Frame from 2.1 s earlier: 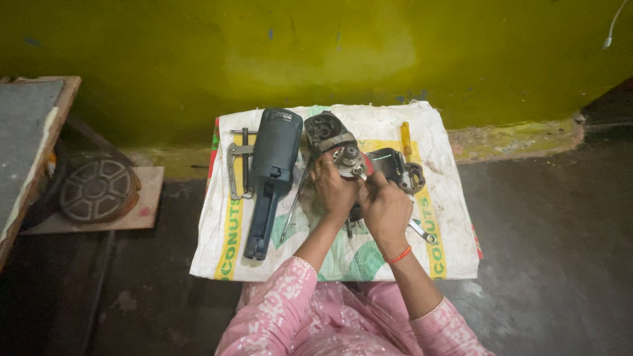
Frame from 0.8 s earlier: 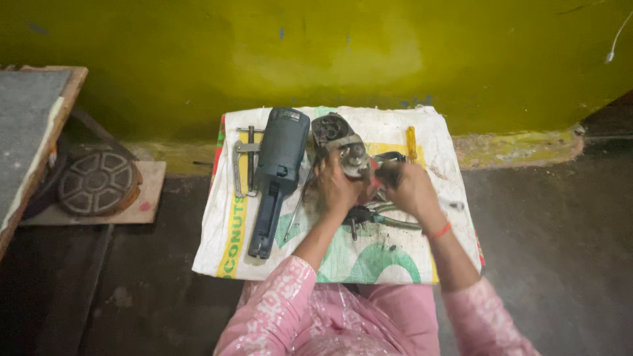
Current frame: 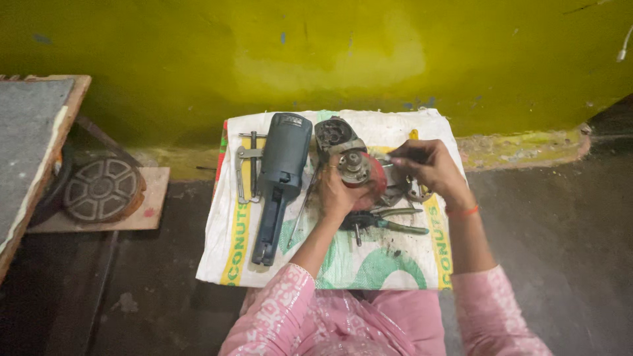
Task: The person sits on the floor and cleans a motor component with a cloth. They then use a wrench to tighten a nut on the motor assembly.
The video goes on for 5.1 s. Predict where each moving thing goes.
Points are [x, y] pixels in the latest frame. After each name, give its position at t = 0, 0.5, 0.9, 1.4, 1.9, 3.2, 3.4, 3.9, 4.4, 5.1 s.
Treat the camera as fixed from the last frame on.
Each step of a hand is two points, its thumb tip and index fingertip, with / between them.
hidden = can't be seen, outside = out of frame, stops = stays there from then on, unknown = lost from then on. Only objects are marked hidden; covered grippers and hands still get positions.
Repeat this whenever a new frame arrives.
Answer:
silver wrench: [420, 166] [405, 211] [404, 216] [416, 204] [409, 160] [408, 213] [418, 207] [410, 162] [422, 183] [413, 177]
left hand: [373, 185]/[339, 154] [372, 184]/[342, 155] [367, 184]/[341, 158] [368, 184]/[339, 159] [375, 192]/[346, 155] [373, 185]/[345, 154] [376, 184]/[343, 156] [379, 191]/[359, 156] [377, 196]/[362, 156] [372, 192]/[355, 159]
right hand: [393, 166]/[389, 163] [376, 188]/[379, 184] [374, 187]/[376, 186] [379, 187]/[379, 180] [388, 174]/[380, 170] [378, 187]/[379, 185] [379, 185]/[381, 181] [390, 182]/[386, 175] [399, 183]/[397, 175] [380, 165]/[381, 160]

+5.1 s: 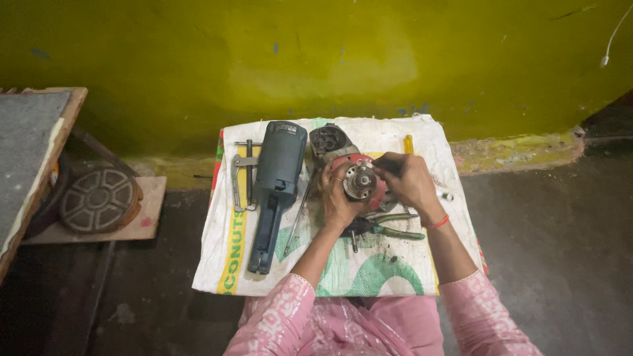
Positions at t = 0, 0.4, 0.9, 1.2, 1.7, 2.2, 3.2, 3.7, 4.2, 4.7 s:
silver wrench: [410, 181] [414, 186] [413, 179] [414, 170] [417, 166] [419, 184] [413, 172] [413, 164] [411, 141] [413, 181]
left hand: [370, 197]/[352, 164] [371, 198]/[353, 165] [373, 197]/[352, 165] [375, 196]/[352, 165] [378, 196]/[362, 164] [370, 199]/[353, 168] [373, 194]/[356, 165] [376, 201]/[361, 163] [368, 209]/[370, 161] [376, 201]/[352, 168]

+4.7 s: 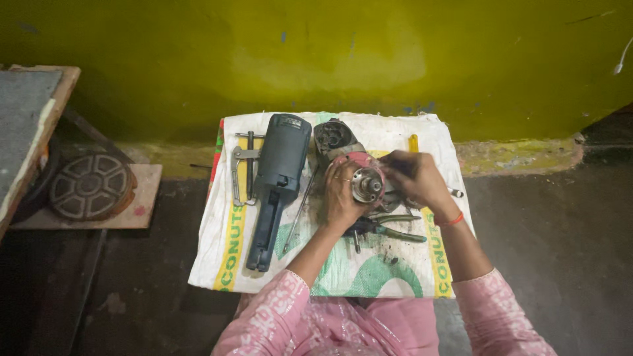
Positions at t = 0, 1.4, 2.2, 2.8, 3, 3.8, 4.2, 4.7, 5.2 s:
silver wrench: [420, 181] [416, 168] [405, 130] [416, 174] [416, 177] [416, 181] [416, 184] [411, 157] [402, 129]
right hand: [385, 170]/[383, 164] [370, 166]/[382, 165] [385, 161]/[386, 155] [377, 170]/[378, 168] [378, 172]/[381, 172] [376, 172]/[382, 171] [375, 174]/[385, 173] [377, 168]/[382, 161] [377, 154]/[374, 151]

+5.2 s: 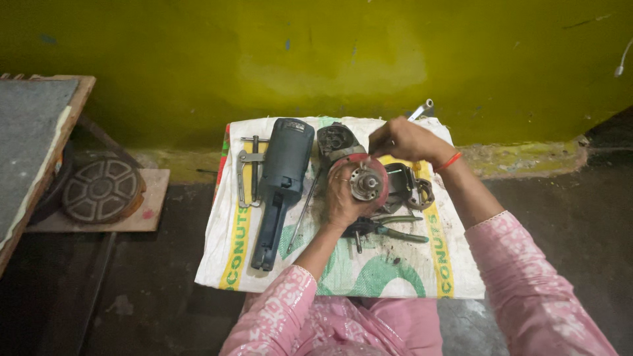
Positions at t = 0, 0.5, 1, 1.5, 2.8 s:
silver wrench: [402, 132] [431, 188] [416, 178] [416, 167] [448, 151]
right hand: [378, 156]/[374, 153] [399, 180]/[402, 177] [375, 169]/[379, 165] [375, 170]/[375, 164] [409, 153]/[406, 144]

